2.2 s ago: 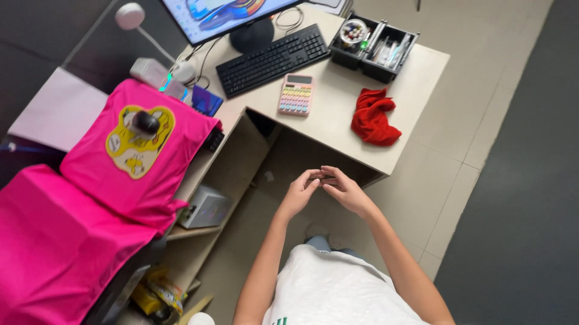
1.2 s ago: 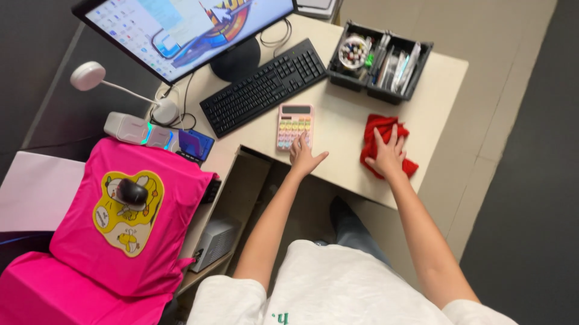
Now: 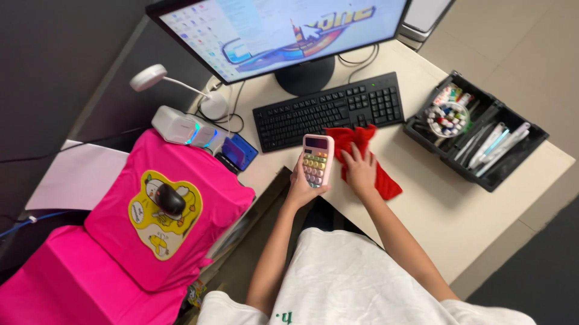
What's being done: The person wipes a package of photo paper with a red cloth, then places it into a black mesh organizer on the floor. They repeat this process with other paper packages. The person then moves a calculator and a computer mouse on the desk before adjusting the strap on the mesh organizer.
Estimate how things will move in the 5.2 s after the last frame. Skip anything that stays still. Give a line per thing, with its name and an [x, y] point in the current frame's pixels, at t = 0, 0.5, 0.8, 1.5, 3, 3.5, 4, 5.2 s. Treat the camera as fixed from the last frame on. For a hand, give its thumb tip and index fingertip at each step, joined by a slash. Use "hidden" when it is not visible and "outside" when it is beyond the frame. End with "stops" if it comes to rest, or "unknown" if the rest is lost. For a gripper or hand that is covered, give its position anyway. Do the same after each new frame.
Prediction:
pink calculator: [317, 161] [274, 115] [264, 102] [255, 94] [253, 88] stops
red cloth: [364, 162] [369, 157] [369, 157] [369, 157] [413, 188] [431, 211] [457, 214] [466, 126]
black stationery caddy: [475, 131] [475, 131] [475, 131] [475, 131] [475, 131] [475, 131] [457, 125] [403, 149]
left hand: [329, 188]/[301, 152] [288, 133]/[254, 109] [266, 118]/[242, 99] [250, 103]/[228, 82] [364, 157]/[370, 152] [442, 151]/[438, 156] [443, 155]/[439, 148] [397, 170]/[392, 154]
right hand: [346, 168]/[342, 152] [281, 116]/[285, 104] [275, 96]/[275, 88] [272, 92]/[269, 81] [403, 188]/[405, 166] [426, 216]/[429, 196] [451, 224]/[454, 204] [437, 127]/[442, 108]

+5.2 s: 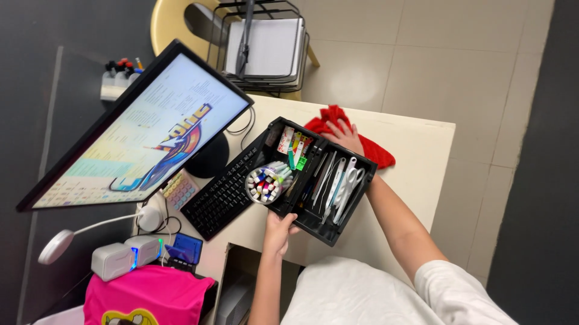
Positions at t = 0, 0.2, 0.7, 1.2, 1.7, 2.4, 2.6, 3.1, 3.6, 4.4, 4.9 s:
red cloth: [348, 137] [390, 130] [458, 165] [422, 167] [409, 168] stops
black stationery caddy: [312, 179] [328, 165] [350, 145] [349, 141] [354, 123] stops
yellow cartoon mouse pad: [128, 319] [128, 319] [128, 319] [128, 319] [128, 319] [128, 319] outside outside outside [259, 235] [307, 208]
black computer mouse: outside outside outside outside outside outside outside outside outside [253, 237] [301, 208]
left hand: [295, 213]/[288, 198] [311, 197]/[307, 185] [348, 177]/[336, 167] [351, 178]/[338, 168] [288, 224]/[288, 212] outside outside outside outside [224, 251]/[220, 240] [273, 218]/[268, 205]
right hand: [327, 148]/[323, 131] [378, 138]/[378, 117] [462, 160]/[473, 149] [396, 183]/[407, 161] [289, 244]/[282, 224] outside outside outside [113, 318]/[113, 313] [276, 238]/[277, 231] [349, 209]/[345, 202]

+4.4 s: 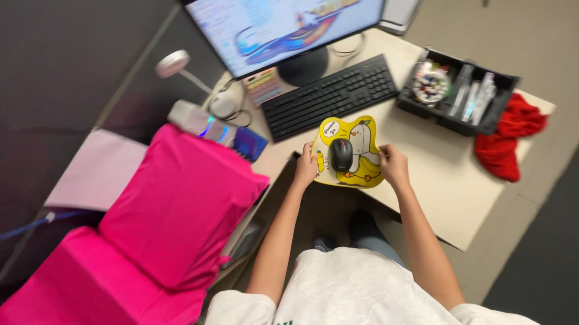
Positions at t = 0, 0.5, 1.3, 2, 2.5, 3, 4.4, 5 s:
red cloth: [507, 135] [507, 135] [429, 143] [406, 137] [408, 139] [416, 152] [432, 171] [446, 197]
yellow cartoon mouse pad: [348, 153] [385, 154] stops
black computer mouse: [341, 154] [379, 153] [368, 146] [355, 156] [354, 156] [358, 158] [374, 150] [380, 149]
left hand: [316, 153]/[314, 143] [358, 148]/[357, 135] [384, 152]/[368, 130] [369, 160]/[352, 140] [367, 160]/[352, 138] [373, 161]/[359, 137] [386, 155]/[378, 131] [397, 159]/[385, 133]
right hand: [379, 151]/[380, 147] [439, 159]/[436, 152] [400, 147]/[412, 136] [392, 128]/[389, 114] [387, 136]/[390, 119] [402, 145]/[407, 128] [412, 164]/[426, 146] [430, 181]/[450, 171]

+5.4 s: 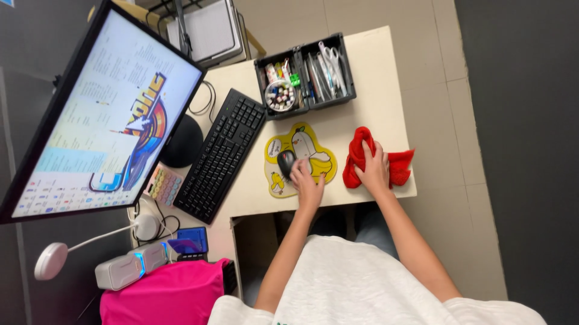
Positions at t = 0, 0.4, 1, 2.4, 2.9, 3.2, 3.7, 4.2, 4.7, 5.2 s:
red cloth: [375, 162] [366, 150] [367, 145] stops
left hand: [321, 176]/[304, 159] [386, 160]/[366, 132] [474, 91]/[464, 68] outside outside outside [195, 19]/[191, 22] [201, 70]/[208, 75] [194, 76]/[201, 71] [186, 75]/[193, 65]
right hand: [355, 168]/[364, 140] [382, 154]/[392, 127] [478, 88]/[472, 69] outside outside outside outside outside outside outside

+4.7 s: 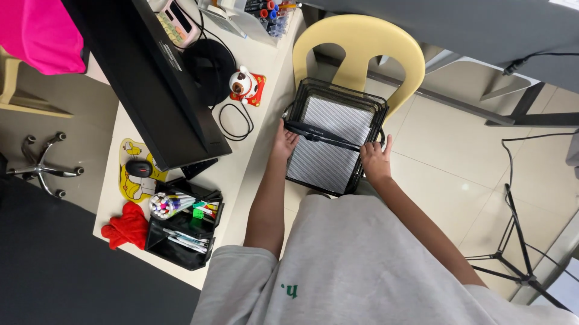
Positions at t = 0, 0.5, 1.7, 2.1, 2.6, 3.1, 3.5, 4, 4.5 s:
left hand: [280, 118]/[293, 124] [281, 112]/[289, 124] [284, 110]/[286, 118] [276, 117]/[285, 125] [285, 126]/[286, 127] [283, 122]/[279, 118] stops
right hand: [370, 157]/[366, 148] [369, 155]/[372, 145] [372, 154]/[370, 144] [353, 152]/[355, 139] [290, 129]/[281, 113] [287, 120]/[284, 109] [285, 120]/[287, 110] [289, 119]/[283, 112] [290, 118]/[283, 106]

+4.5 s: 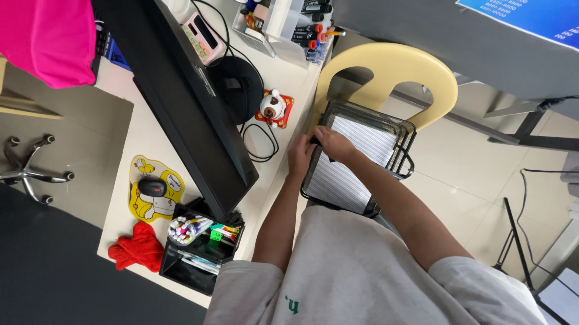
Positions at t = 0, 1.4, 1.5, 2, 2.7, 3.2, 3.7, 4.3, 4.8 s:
black strap: [360, 159] [360, 156] [360, 157] [357, 155] [341, 149] [329, 148] [331, 144] [328, 147] [329, 151]
right hand: [322, 142]/[316, 130] [320, 142]/[325, 143] [321, 142]/[326, 142] [324, 143]/[324, 139] [325, 136]/[320, 138] [319, 138]/[320, 137] [318, 136]/[320, 134] [318, 142]/[313, 130] [318, 139]/[317, 136]

